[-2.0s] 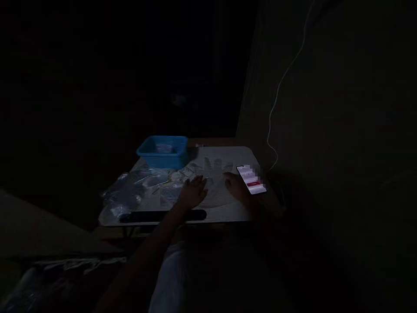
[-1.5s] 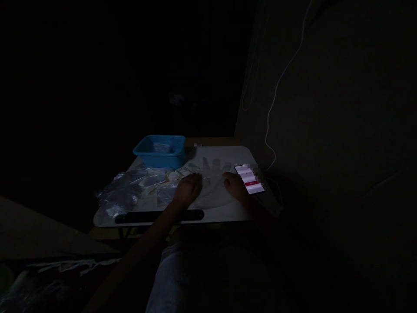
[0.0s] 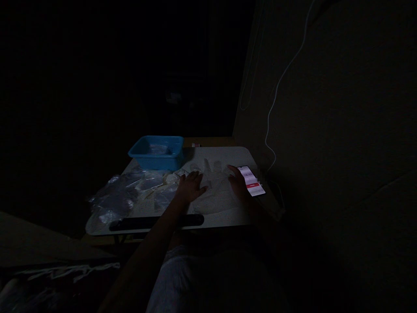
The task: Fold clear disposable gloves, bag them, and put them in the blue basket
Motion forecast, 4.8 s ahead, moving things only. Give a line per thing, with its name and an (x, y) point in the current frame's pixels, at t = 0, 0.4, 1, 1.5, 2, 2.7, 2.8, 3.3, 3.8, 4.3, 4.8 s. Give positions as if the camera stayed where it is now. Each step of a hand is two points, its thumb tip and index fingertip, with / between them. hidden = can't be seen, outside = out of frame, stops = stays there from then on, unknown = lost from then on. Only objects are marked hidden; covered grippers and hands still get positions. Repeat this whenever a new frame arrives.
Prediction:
right hand: (231, 178)/(227, 166) (229, 175)/(228, 165) (231, 169)/(228, 161) (228, 169)/(228, 170) (225, 172)/(225, 164) (228, 171)/(228, 165) (229, 174)/(228, 166) (230, 176)/(227, 168) (226, 180)/(221, 167) (225, 177)/(221, 169) (220, 186)/(212, 182)

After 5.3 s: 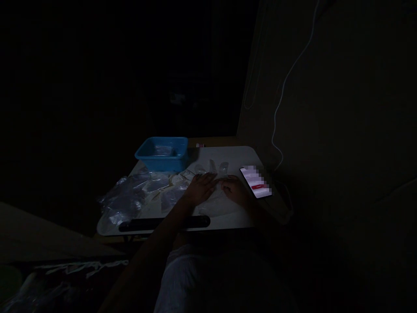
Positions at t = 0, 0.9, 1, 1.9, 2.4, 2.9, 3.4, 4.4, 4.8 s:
left hand: (213, 189)/(220, 181) (214, 190)/(217, 184) (214, 190)/(217, 184) (211, 188)/(215, 179) (226, 181)/(230, 178) (224, 186)/(228, 178) (225, 186)/(229, 178) (225, 186)/(229, 178) (227, 181)/(230, 173)
right hand: (225, 188)/(220, 191) (234, 181)/(227, 173) (236, 181)/(230, 173) (237, 184)/(231, 179) (237, 183)/(230, 177) (232, 182)/(231, 182) (235, 182)/(235, 184) (233, 184)/(228, 183) (232, 184)/(228, 188)

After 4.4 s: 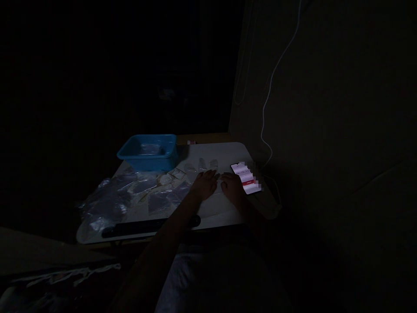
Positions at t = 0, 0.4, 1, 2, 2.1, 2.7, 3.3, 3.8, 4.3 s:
clear disposable glove: (214, 187) (214, 186) (206, 185) (208, 186) (208, 185) (208, 186) (208, 185) (209, 185) (210, 188)
left hand: (215, 183)/(220, 176) (217, 179)/(221, 171) (188, 199)/(190, 188) (202, 196)/(207, 190) (204, 196)/(207, 188) (208, 198)/(209, 188) (207, 187)/(208, 179) (207, 189)/(208, 179) (201, 201)/(206, 188)
right hand: (223, 182)/(218, 181) (222, 182)/(219, 185) (222, 182)/(219, 185) (220, 185)/(213, 180) (220, 185)/(212, 180) (214, 187)/(206, 182) (212, 187)/(205, 182) (218, 184)/(212, 177) (228, 221)/(221, 207)

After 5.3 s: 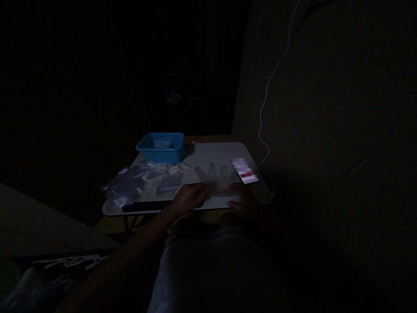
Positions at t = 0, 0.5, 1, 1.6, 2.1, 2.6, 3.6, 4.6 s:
left hand: (205, 191)/(207, 193) (204, 199)/(206, 189) (208, 201)/(213, 197) (207, 202)/(212, 198) (207, 202)/(211, 198) (207, 203)/(211, 199) (204, 206)/(210, 194) (204, 195)/(206, 183)
right hand: (229, 201)/(227, 189) (232, 195)/(228, 195) (232, 198)/(232, 185) (227, 200)/(233, 179) (227, 202)/(234, 175) (226, 200)/(232, 183) (225, 199)/(221, 186) (224, 199)/(222, 197)

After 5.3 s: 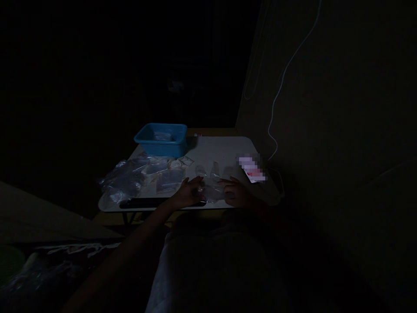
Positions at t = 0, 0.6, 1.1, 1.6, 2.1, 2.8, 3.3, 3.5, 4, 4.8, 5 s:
left hand: (202, 199)/(204, 191) (204, 175)/(196, 177) (200, 183)/(198, 171) (209, 191)/(206, 178) (209, 192)/(203, 179) unknown
right hand: (225, 199)/(222, 198) (225, 183)/(223, 186) (227, 180)/(226, 172) (234, 185)/(234, 171) (239, 182)/(236, 175) (231, 185)/(227, 177) (232, 184)/(229, 176) (232, 184)/(229, 175) (234, 181)/(231, 173) (234, 186)/(230, 180) (234, 187)/(229, 182)

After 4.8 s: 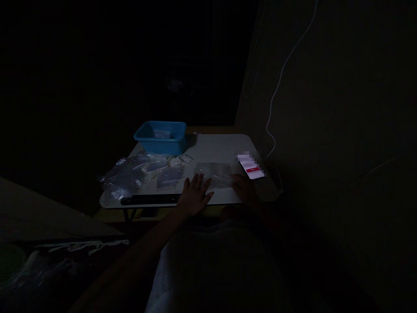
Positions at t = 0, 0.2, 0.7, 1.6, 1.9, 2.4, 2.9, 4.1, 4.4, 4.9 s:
left hand: (212, 194)/(211, 180) (212, 194)/(211, 180) (214, 204)/(219, 189) (211, 195)/(212, 182) (205, 188)/(207, 178) (204, 189)/(204, 178) (203, 186)/(202, 176) unknown
right hand: (233, 183)/(229, 177) (233, 184)/(228, 179) (225, 196)/(220, 187) (239, 199)/(232, 191) (240, 198)/(234, 191) (241, 198)/(235, 191) (228, 188)/(224, 179) unknown

